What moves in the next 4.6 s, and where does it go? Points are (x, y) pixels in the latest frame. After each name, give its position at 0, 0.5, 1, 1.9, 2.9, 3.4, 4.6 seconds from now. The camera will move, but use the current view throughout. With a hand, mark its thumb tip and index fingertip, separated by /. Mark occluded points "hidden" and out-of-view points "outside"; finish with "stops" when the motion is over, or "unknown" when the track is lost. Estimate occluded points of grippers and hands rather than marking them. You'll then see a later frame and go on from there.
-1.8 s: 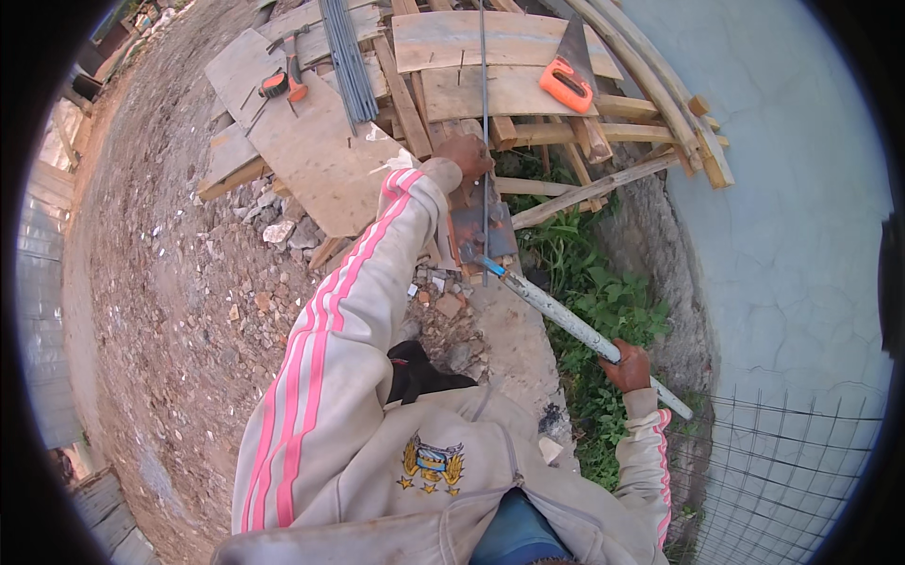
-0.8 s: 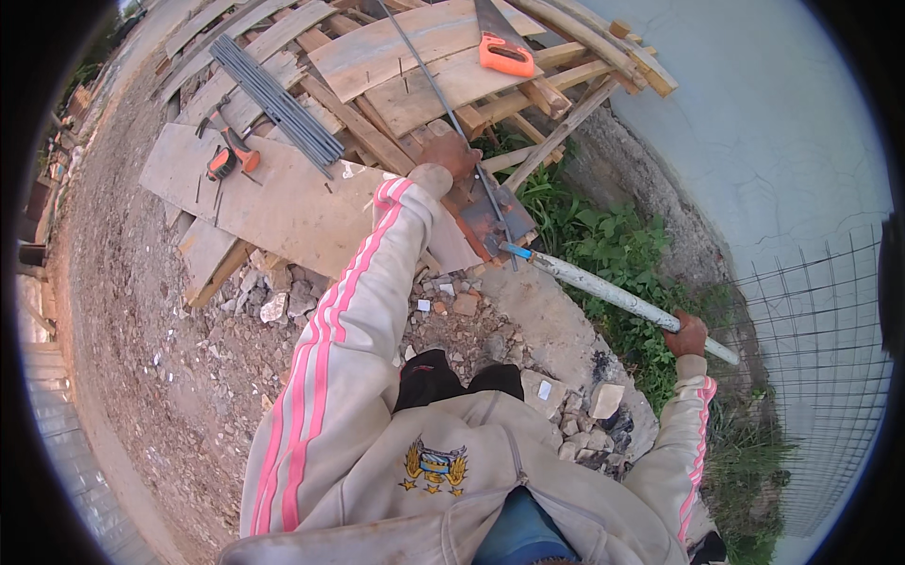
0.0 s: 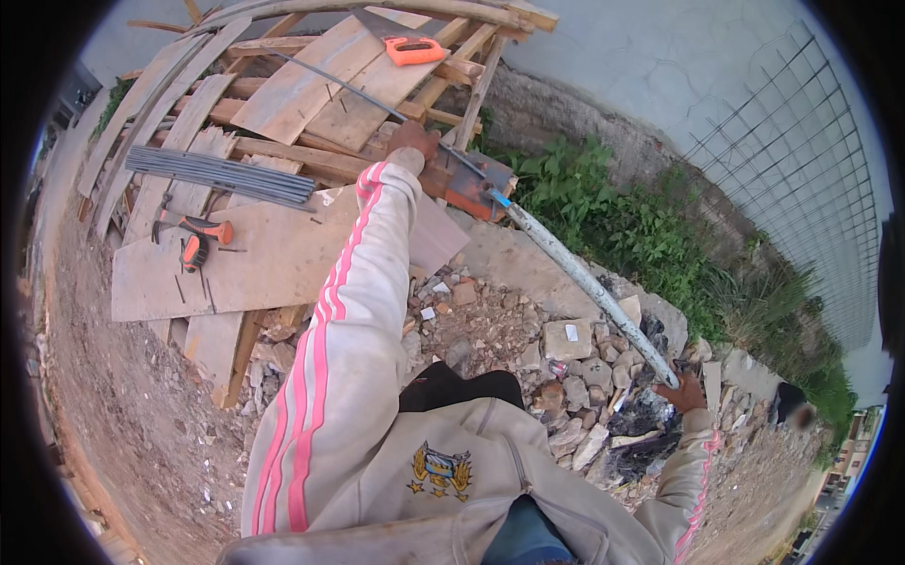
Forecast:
white pipe rebar bender with blue head: (597, 292) (581, 313) (586, 316) (611, 307) (555, 362) (498, 373) (440, 378)
gray steel rebar rod: (365, 96) (367, 95) (369, 94) (377, 100) stops
left hand: (434, 128)/(422, 143) (419, 126)/(411, 118) (443, 125)/(431, 144) (451, 146)/(453, 141) (460, 148)/(463, 141) (467, 146)/(471, 146) (460, 148)/(462, 143)
right hand: (653, 388)/(667, 376) (625, 435)/(636, 432) (626, 436)/(638, 430) (662, 423)/(672, 418) (544, 493)/(557, 493) (434, 502)/(449, 510) (354, 487)/(363, 494)

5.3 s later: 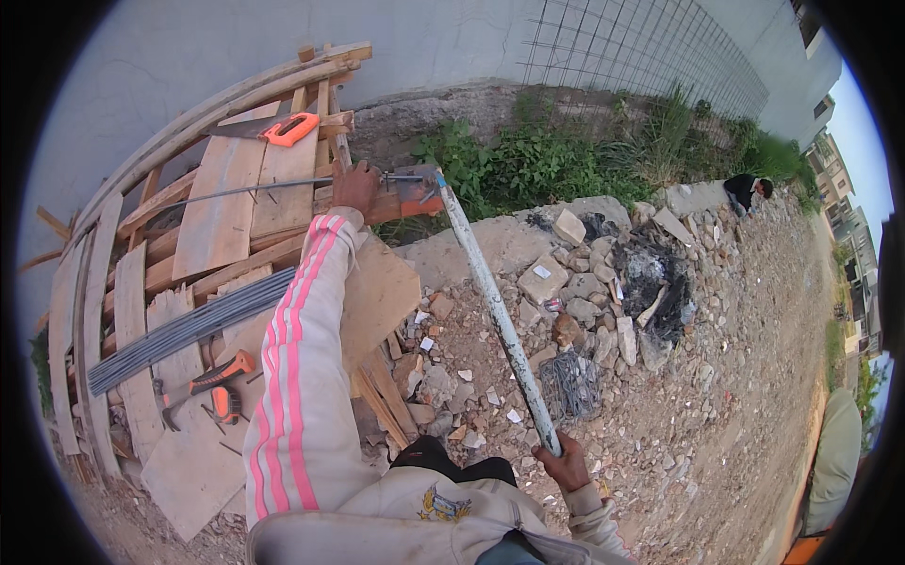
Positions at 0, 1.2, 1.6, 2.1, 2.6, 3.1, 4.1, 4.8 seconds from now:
white pipe rebar bender with blue head: (501, 316) (537, 111) (518, 164) (488, 142) (454, 157) (448, 158) (519, 97) (521, 156)
gray steel rebar rod: (286, 184) (395, 159) (464, 194) (450, 169) (429, 189) (425, 190) (451, 197) (453, 201)
left hand: (376, 180)/(373, 175) (129, 230)/(219, 171) (349, 181)/(378, 179) (320, 196)/(320, 200) (317, 204)/(283, 216) (317, 187)/(277, 205) (336, 191)/(280, 204) (343, 202)/(277, 208)
right hand: (534, 452)/(543, 448) (579, 219)/(584, 196) (565, 220)/(568, 212) (538, 179)/(543, 171) (511, 185)/(515, 173) (503, 192)/(511, 180) (576, 155)/(576, 146) (560, 149)/(566, 140)

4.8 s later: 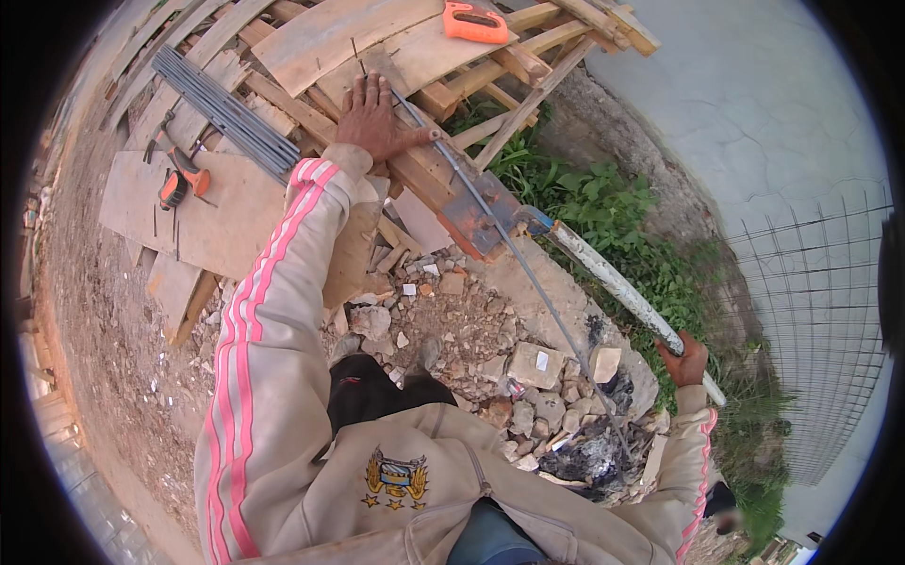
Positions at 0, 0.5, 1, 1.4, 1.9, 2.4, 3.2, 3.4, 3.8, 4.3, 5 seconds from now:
white pipe rebar bender with blue head: (631, 299) (626, 272) (622, 233) (624, 252) (621, 249) (621, 257) (616, 319) (603, 343) (582, 378) (563, 409) (504, 416)
gray steel rebar rod: (519, 258) (521, 260) (518, 260) (516, 262) (520, 262) (519, 257) (512, 274) (503, 280) (494, 281) (484, 273) (470, 262)
left hand: (432, 138)/(379, 77) (430, 136)/(380, 78) (430, 136)/(380, 77) (438, 132)/(391, 72) (440, 132)/(392, 70) (444, 132)/(395, 66) (453, 124)/(404, 63) (457, 125)/(407, 64) (463, 124)/(411, 63) unknown
right hand: (660, 343)/(674, 344) (678, 294)/(687, 284) (680, 236)/(678, 220) (685, 260)/(687, 246) (679, 253)/(680, 239) (674, 273)/(678, 263) (652, 369)/(663, 364) (621, 402)/(634, 399) (574, 436)/(593, 437) (542, 453)/(558, 455) (475, 465)/(491, 475)

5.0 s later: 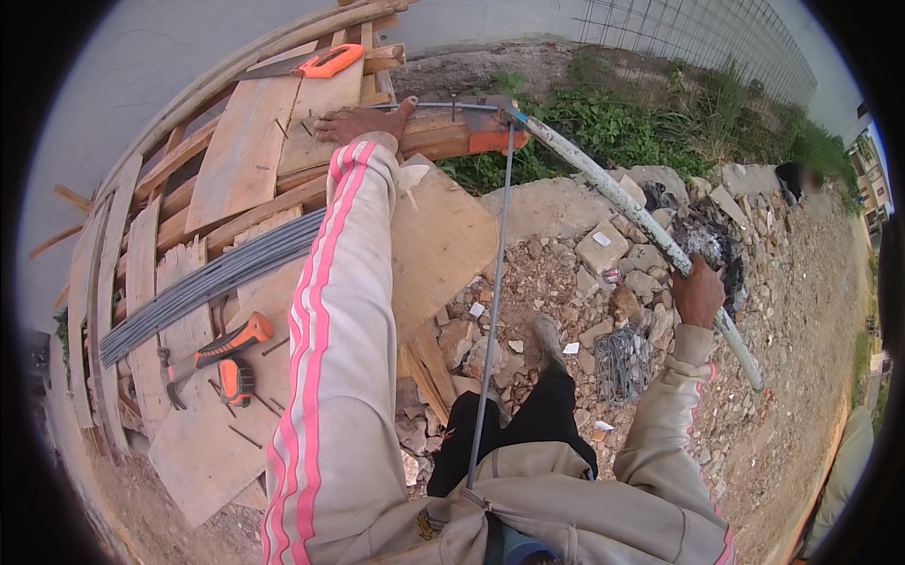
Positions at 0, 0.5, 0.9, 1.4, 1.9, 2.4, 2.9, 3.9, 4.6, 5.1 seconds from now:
white pipe rebar bender with blue head: (646, 223) (642, 207) (603, 188) (558, 216) (554, 245) (622, 216) (623, 193) (623, 196) (640, 209) (438, 217)
gray steel rebar rod: (508, 177) (511, 176) (506, 177) (520, 173) (520, 175) (516, 178) (513, 178) (512, 185) (504, 180) (454, 190)
left hand: (412, 104)/(342, 111) (403, 106)/(351, 105) (417, 119)/(400, 110) (404, 120)/(386, 108) (380, 131)/(335, 121) (380, 133)/(332, 123) (382, 134)/(332, 123) (386, 132)/(333, 119) (384, 134)/(332, 121) (351, 140)/(329, 131)
right hand: (679, 271)/(693, 259) (673, 248)/(682, 233) (607, 277)/(611, 274) (525, 269)/(529, 268) (528, 274)/(529, 275) (655, 311)/(658, 298) (660, 244)/(668, 230) (665, 259)/(672, 252) (671, 255)/(674, 240) (492, 318)/(492, 301)

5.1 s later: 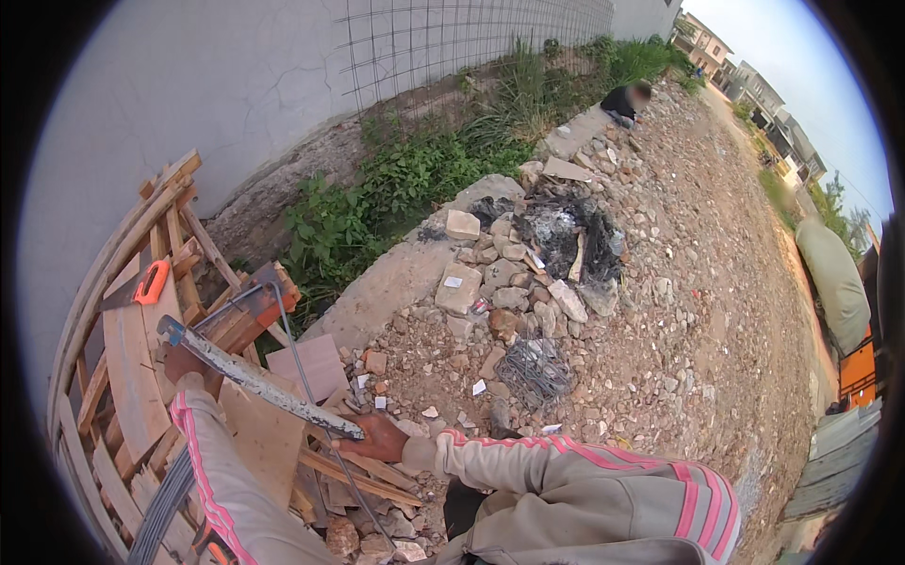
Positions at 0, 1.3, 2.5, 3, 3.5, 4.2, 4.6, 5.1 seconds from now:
white pipe rebar bender with blue head: (269, 391) (335, 227) (314, 216) (308, 231) (309, 230) (313, 237) (365, 221) (353, 229)
gray steel rebar rod: (290, 339) (278, 289) (287, 275) (279, 282) (282, 283) (283, 284) (292, 281) (291, 290)
left hand: (199, 340)/(182, 339) (235, 429)/(242, 438) (292, 420)/(295, 431) (280, 394)/(263, 391) (277, 391)/(267, 390) (272, 387)/(257, 371) stops
right hand: (340, 444)/(339, 427) (388, 281)/(396, 274) (382, 236)/(387, 228) (370, 242)/(373, 238) (374, 246)/(380, 241) (377, 243)/(381, 237) (410, 203)/(411, 193) (399, 211)/(398, 206)

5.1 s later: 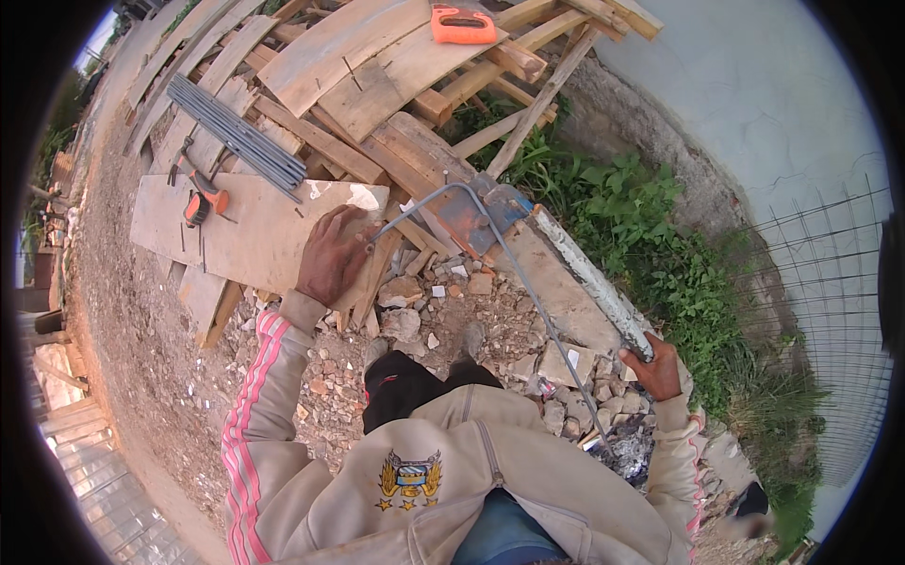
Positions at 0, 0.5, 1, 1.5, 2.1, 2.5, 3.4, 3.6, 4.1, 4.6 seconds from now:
white pipe rebar bender with blue head: (601, 290) (585, 290) (590, 290) (589, 285) (582, 297) (566, 286) (636, 283) (643, 265) (632, 247) (636, 257)
left hand: (364, 248)/(377, 227) (354, 262)/(364, 236) (301, 306)/(309, 323) (291, 292)/(303, 315) (288, 289)/(279, 305) (422, 206)/(418, 188) (435, 206)/(436, 191) (435, 206)/(435, 191) (435, 208)/(437, 191) (430, 200)/(436, 185)
right hand: (621, 355)/(631, 348) (571, 377)/(579, 381) (576, 382)/(586, 390) (577, 384)/(588, 391) (575, 385)/(587, 392) (566, 374)/(572, 371) (669, 308)/(679, 297) (679, 281)/(685, 267) (673, 251)/(679, 241) (671, 281)/(682, 268)

